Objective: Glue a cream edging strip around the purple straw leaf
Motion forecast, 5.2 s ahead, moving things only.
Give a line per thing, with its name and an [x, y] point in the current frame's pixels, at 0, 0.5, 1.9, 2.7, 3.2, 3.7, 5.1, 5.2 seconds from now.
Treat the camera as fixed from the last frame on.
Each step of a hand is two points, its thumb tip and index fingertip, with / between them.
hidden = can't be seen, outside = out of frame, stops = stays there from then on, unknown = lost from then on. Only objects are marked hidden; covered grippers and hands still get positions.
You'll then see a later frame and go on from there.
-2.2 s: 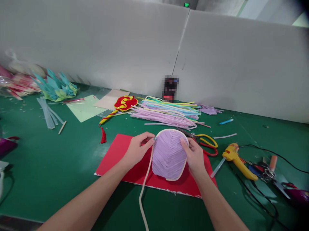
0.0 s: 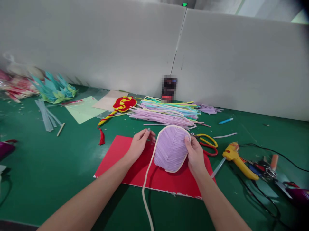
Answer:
purple straw leaf: [171, 149] [170, 152] [172, 154] [174, 151] [173, 150] [177, 147] [181, 143] [181, 143]
cream edging strip: [154, 152] [153, 153] [156, 156] [154, 164] [156, 154] [161, 147] [163, 142] [163, 142]
left hand: [151, 129]/[154, 136] [155, 137]/[155, 141] [157, 142]/[156, 144] [162, 149]/[169, 139] [147, 127]/[153, 126] [168, 119]/[169, 127] [168, 132]/[164, 137] [168, 131]/[164, 137]
right hand: [186, 138]/[182, 138] [182, 139]/[180, 142] [183, 139]/[182, 143] [186, 138]/[184, 140] [187, 137]/[184, 139] [193, 136]/[189, 139] [198, 136]/[194, 141] [198, 136]/[195, 141]

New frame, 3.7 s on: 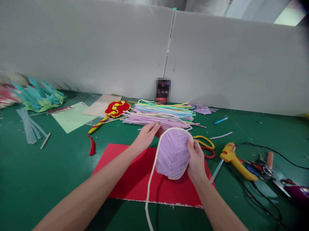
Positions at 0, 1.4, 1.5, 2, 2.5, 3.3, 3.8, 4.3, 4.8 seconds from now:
purple straw leaf: [173, 153] [177, 148] [177, 148] [177, 147] [175, 130] [170, 134] [170, 135] [170, 136] [173, 136]
cream edging strip: [156, 154] [159, 148] [159, 148] [158, 148] [136, 181] stops
left hand: [163, 124]/[164, 132] [163, 137]/[160, 143] [163, 137]/[160, 143] [166, 138]/[162, 145] [163, 138]/[171, 132] [164, 145]/[175, 140] [165, 146]/[175, 140] [168, 149]/[177, 143] [169, 150]/[178, 145]
right hand: [190, 140]/[186, 143] [194, 140]/[191, 144] [195, 140]/[191, 144] [195, 139]/[192, 145] [194, 143]/[180, 136] [183, 145]/[179, 145] [182, 144]/[179, 145] [183, 143]/[175, 152] [179, 149]/[175, 151]

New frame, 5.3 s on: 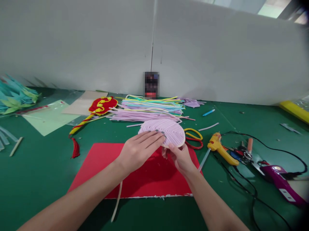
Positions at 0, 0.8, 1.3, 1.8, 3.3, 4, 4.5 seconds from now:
purple straw leaf: [162, 133] [163, 132] [163, 133] [157, 140] [145, 158] [146, 156] [144, 157]
cream edging strip: [121, 185] [126, 169] [133, 164] [132, 162] [152, 173] [154, 171] [153, 174]
yellow hot glue gun: [220, 148] [220, 148] [220, 148] [220, 148] [220, 148] [219, 145] [208, 159]
left hand: [156, 145]/[164, 139] [149, 125]/[151, 130] [148, 134]/[151, 130] [141, 140]/[145, 136] [138, 147]/[143, 140] [139, 147]/[144, 140] [151, 183]/[158, 155]
right hand: [167, 144]/[164, 146] [171, 135]/[170, 133] [172, 136]/[171, 129] [166, 140]/[165, 134] [164, 131]/[161, 130] [219, 149]/[220, 144] [203, 164]/[204, 157]

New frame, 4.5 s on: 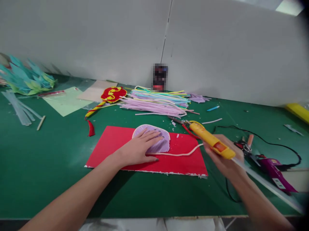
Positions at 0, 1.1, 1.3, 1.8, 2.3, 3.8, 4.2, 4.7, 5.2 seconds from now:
purple straw leaf: [152, 139] [152, 136] [156, 136] [157, 135] [154, 130] stops
cream edging strip: [159, 154] [159, 148] [158, 148] [155, 142] [153, 139] stops
yellow hot glue gun: [211, 139] [179, 137] [185, 132] [197, 140] [189, 143] [186, 144] stops
left hand: [157, 161]/[164, 139] [158, 149]/[162, 140] [154, 145]/[162, 139] [151, 140]/[157, 137] [147, 138]/[156, 133] stops
right hand: [204, 146]/[206, 141] [172, 145]/[170, 143] [175, 142]/[173, 140] [190, 151]/[190, 150] [181, 154]/[188, 155] [180, 154]/[182, 156] [178, 155]/[181, 155] [178, 156]/[182, 156] [179, 155]/[185, 157]

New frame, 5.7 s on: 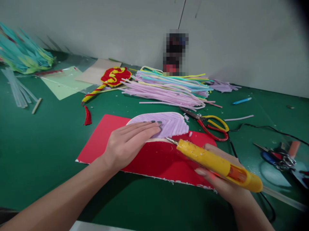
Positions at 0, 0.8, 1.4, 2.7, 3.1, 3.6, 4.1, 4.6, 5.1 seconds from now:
purple straw leaf: [158, 126] [158, 125] [157, 124] [156, 122] [155, 121] [150, 113] [138, 109] [154, 107] [137, 127]
cream edging strip: [156, 140] [156, 139] [156, 138] [156, 138] [158, 134] [154, 124] [146, 120] [162, 118] [142, 142]
yellow hot glue gun: [216, 164] [224, 163] [229, 161] [233, 160] [256, 140] [249, 131] [238, 142] [243, 150] [243, 150]
left hand: [148, 136]/[162, 132] [147, 136]/[161, 131] [146, 135]/[160, 130] [143, 133]/[158, 129] [144, 131]/[158, 127] [137, 123]/[146, 117] [128, 121]/[138, 115] [146, 113]/[157, 112] [129, 135]/[143, 135]
right hand: [194, 166]/[201, 171] [197, 166]/[205, 170] [201, 163]/[203, 163] [204, 160]/[210, 165] [232, 138]/[229, 143] [233, 132]/[245, 142] [237, 147]/[241, 141] [190, 133]/[192, 118] [169, 150]/[164, 148]

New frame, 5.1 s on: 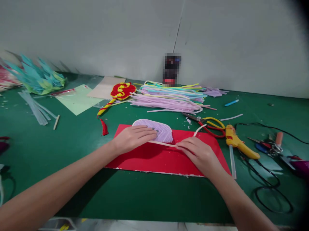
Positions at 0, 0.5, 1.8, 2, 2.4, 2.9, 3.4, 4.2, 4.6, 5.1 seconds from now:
cream edging strip: [158, 143] [156, 150] stops
left hand: [147, 138]/[158, 137] [157, 145]/[156, 147] [158, 146]/[159, 147] stops
right hand: [182, 148]/[176, 147] [177, 152]/[172, 152] [179, 152]/[173, 151] [178, 151]/[174, 151] [178, 151]/[173, 150] [178, 149]/[173, 149] [175, 146]/[171, 145] [178, 146]/[168, 145] stops

